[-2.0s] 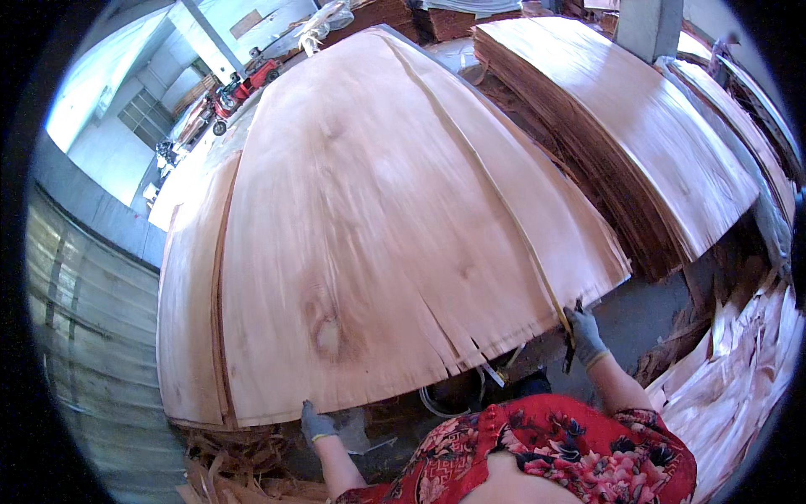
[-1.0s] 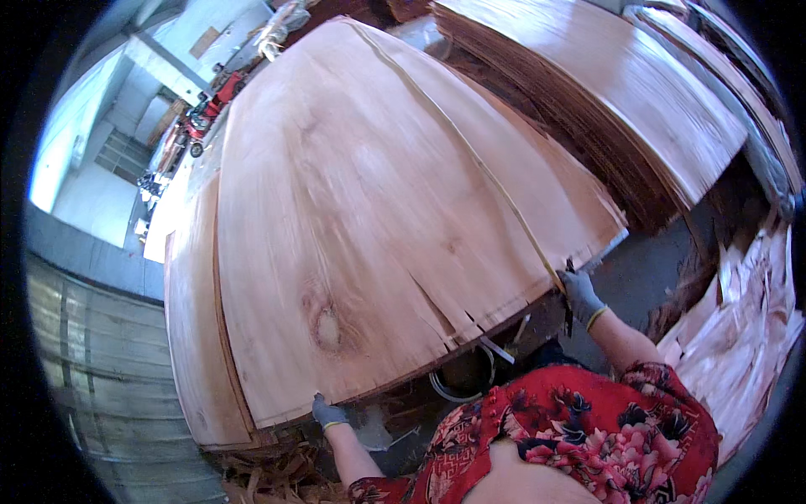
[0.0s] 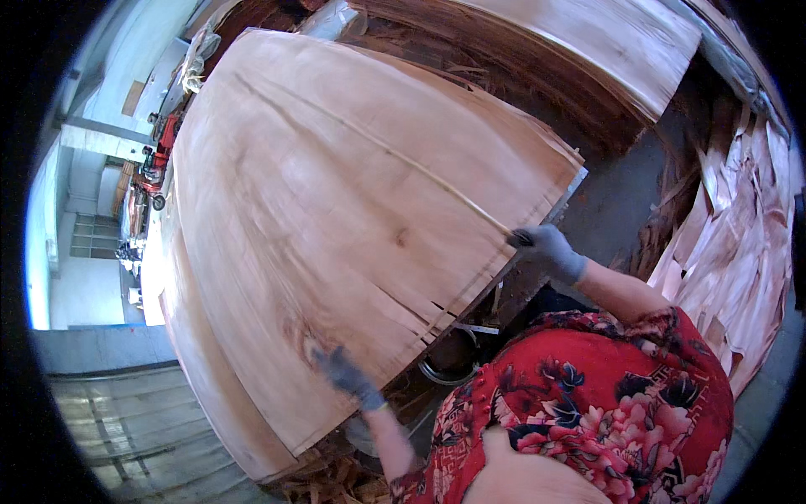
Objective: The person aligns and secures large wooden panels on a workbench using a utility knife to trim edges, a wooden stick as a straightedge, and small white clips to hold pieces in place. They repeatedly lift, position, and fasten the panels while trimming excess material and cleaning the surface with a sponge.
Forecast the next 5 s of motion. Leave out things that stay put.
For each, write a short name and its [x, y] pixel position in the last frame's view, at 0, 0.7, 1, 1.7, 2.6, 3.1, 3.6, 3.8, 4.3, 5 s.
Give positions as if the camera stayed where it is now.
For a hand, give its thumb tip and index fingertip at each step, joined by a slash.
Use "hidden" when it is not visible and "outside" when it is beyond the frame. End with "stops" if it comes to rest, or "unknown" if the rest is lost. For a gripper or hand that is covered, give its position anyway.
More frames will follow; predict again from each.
long thin wooden stick: [371, 139] [344, 162] stops
black utility knife: [519, 239] [534, 130] [532, 132] [539, 107] [483, 102] [488, 106] [512, 122] [511, 122] [546, 151] [551, 135]
left hand: [338, 349]/[320, 349] [434, 219]/[417, 207] [477, 133]/[463, 109] [473, 122]/[440, 102] [475, 110]/[441, 91] [473, 106]/[440, 89] [481, 106]/[440, 91] [486, 115]/[439, 94] [484, 115]/[436, 93] [523, 141]/[523, 114]
right hand: [514, 246]/[513, 240] [534, 144]/[541, 130] [528, 148]/[534, 136] [517, 89]/[515, 95] [496, 107]/[499, 108] [501, 113]/[504, 115] [528, 131]/[529, 132] [526, 134]/[528, 134] [559, 159]/[562, 159] [557, 145]/[563, 141]

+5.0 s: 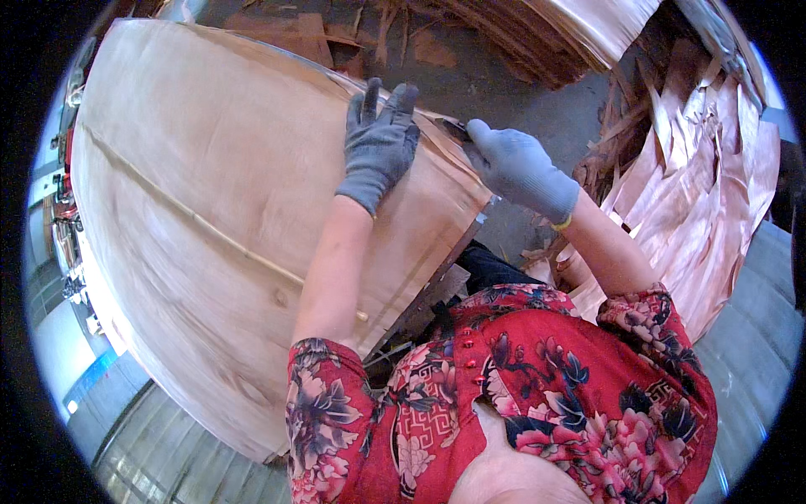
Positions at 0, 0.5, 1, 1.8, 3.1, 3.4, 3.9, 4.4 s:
black utility knife: [457, 131] [450, 141] [446, 136] [497, 180] [460, 90] [553, 158] [603, 229] [562, 67]
narrow veneer offcut: [426, 116] [426, 116] [426, 116] [469, 147] [431, 85] [528, 125] hidden hidden
left hand: [416, 127]/[414, 88] [414, 120]/[415, 95] [422, 125]/[418, 95] [418, 124]/[413, 93] [426, 132]/[370, 85] [423, 124]/[369, 83] [399, 110]/[342, 94] [381, 141]/[341, 122]
right hand: [467, 149]/[477, 138] [462, 153]/[471, 151] [463, 151]/[469, 147] [517, 199]/[521, 191] [447, 110]/[454, 108] [547, 168]/[557, 162] [595, 234]/[595, 239] [564, 77]/[565, 75]

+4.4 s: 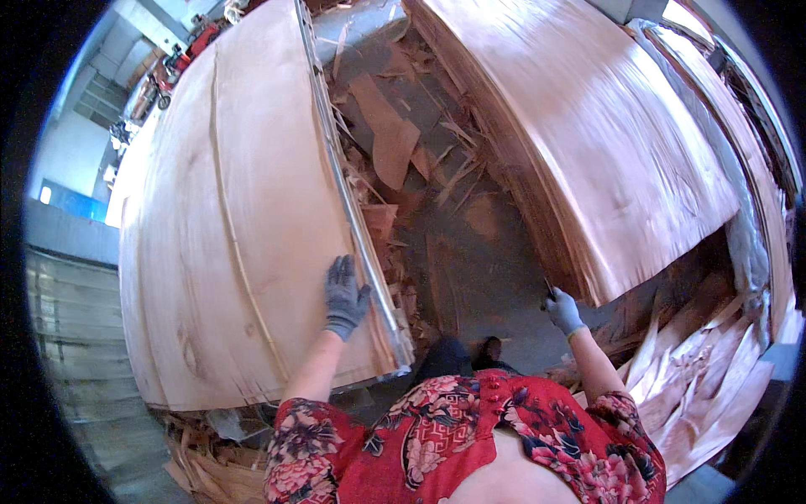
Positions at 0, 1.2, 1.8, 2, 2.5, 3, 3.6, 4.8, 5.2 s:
black utility knife: [550, 292] [525, 97] [454, 26] [437, 12] outside outside outside [249, 14] [249, 14]
left hand: [368, 287]/[351, 259] [295, 157]/[266, 161] [305, 44]/[282, 45] [304, 38]/[283, 42] [288, 32]/[271, 32] [294, 5]/[281, 7] [294, 1]/[288, 6] outside outside
right hand: [546, 302]/[549, 300] [526, 104]/[532, 109] [466, 50]/[471, 54] [454, 39]/[459, 43] outside outside/[410, 0] outside [246, 21]/[243, 23] [249, 35]/[250, 36]

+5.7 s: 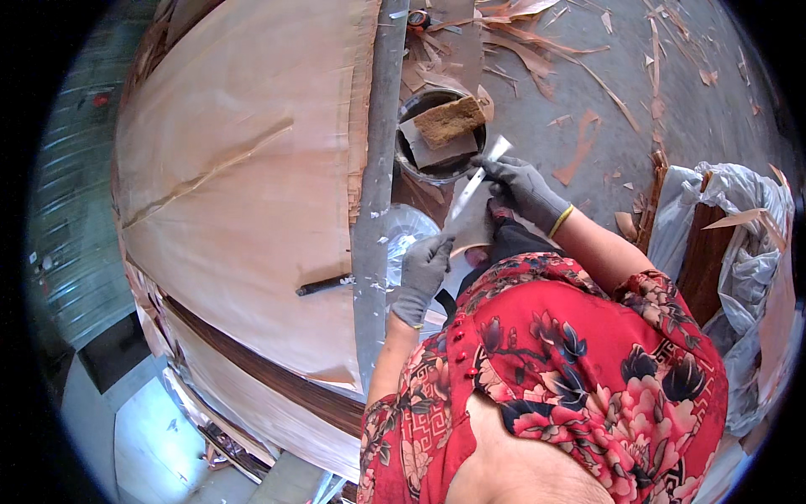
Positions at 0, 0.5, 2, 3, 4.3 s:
white tape strip: [476, 180] [440, 244] [416, 130] hidden [329, 397]
left hand: [453, 249]/[452, 241] [443, 250]/[439, 251] [430, 161]/[436, 167] [461, 328]/[466, 334] [341, 398]/[340, 384]
right hand: [485, 172]/[477, 172] [452, 247]/[447, 243] [471, 133]/[439, 117] [462, 142]/[444, 127] [373, 354]/[376, 344]

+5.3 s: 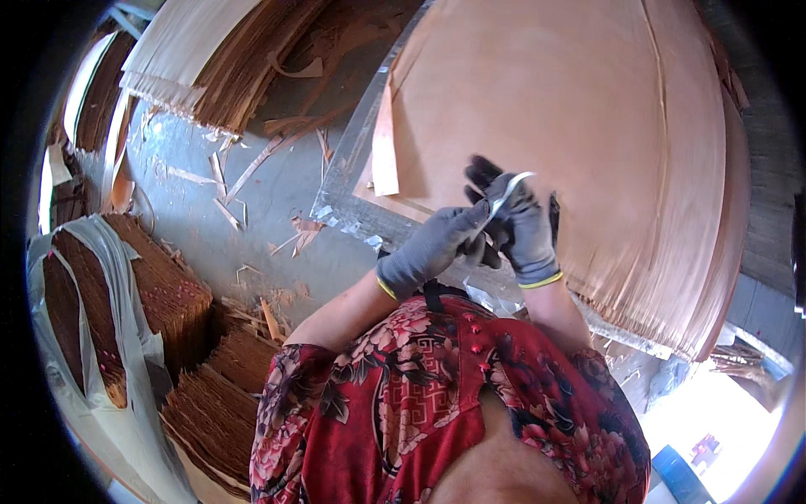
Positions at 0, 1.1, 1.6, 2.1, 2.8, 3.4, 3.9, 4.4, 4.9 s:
white tape strip: [509, 190] [391, 104] [394, 113] [420, 118] [461, 128] [461, 129] [475, 164] [466, 213] [364, 179]
left hand: [490, 224]/[491, 233] [358, 184]/[332, 147] [356, 183]/[314, 145] [394, 132]/[365, 84] [365, 129]/[336, 100] [382, 136]/[391, 98] [392, 134]/[404, 105] [343, 174]/[305, 146] [344, 176]/[309, 149]
right hand: [519, 186]/[500, 172] [397, 99]/[424, 103] [394, 109]/[423, 102] [400, 105]/[420, 100] [390, 103]/[417, 108] [407, 102]/[423, 100] [422, 121]/[434, 130] [420, 171]/[416, 178] [374, 174]/[390, 174]

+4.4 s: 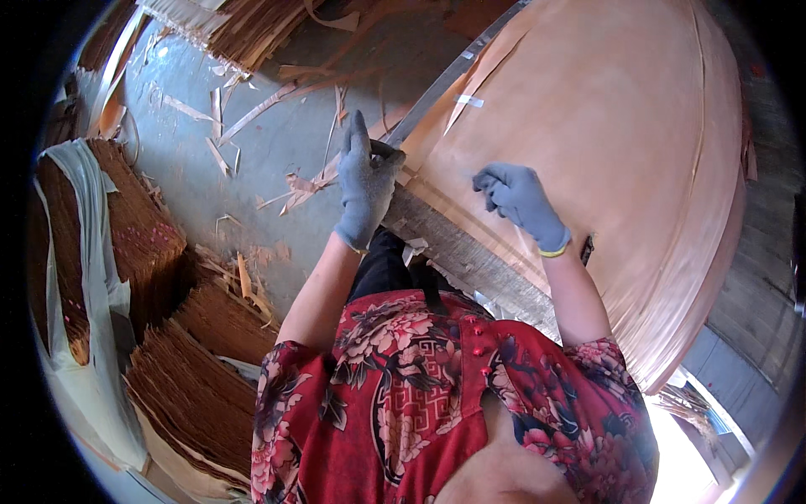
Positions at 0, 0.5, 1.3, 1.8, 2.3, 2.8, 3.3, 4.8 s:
white tape strip: [520, 237] [416, 168] [495, 204] [505, 148] [479, 94] [511, 140] [540, 101] [529, 174]
left hand: [395, 157]/[358, 113] [396, 159]/[362, 117] [439, 199]/[434, 154] [449, 179]/[462, 123] [451, 184]/[469, 132] [447, 184]/[464, 129] [479, 92]/[475, 35] [451, 196]/[450, 146]
right hand: [486, 181]/[477, 185] [430, 167]/[445, 170] [485, 183]/[476, 185] [492, 120]/[488, 131] [471, 97]/[500, 102] [467, 92]/[485, 103] [512, 57]/[516, 73] [527, 154]/[519, 165]

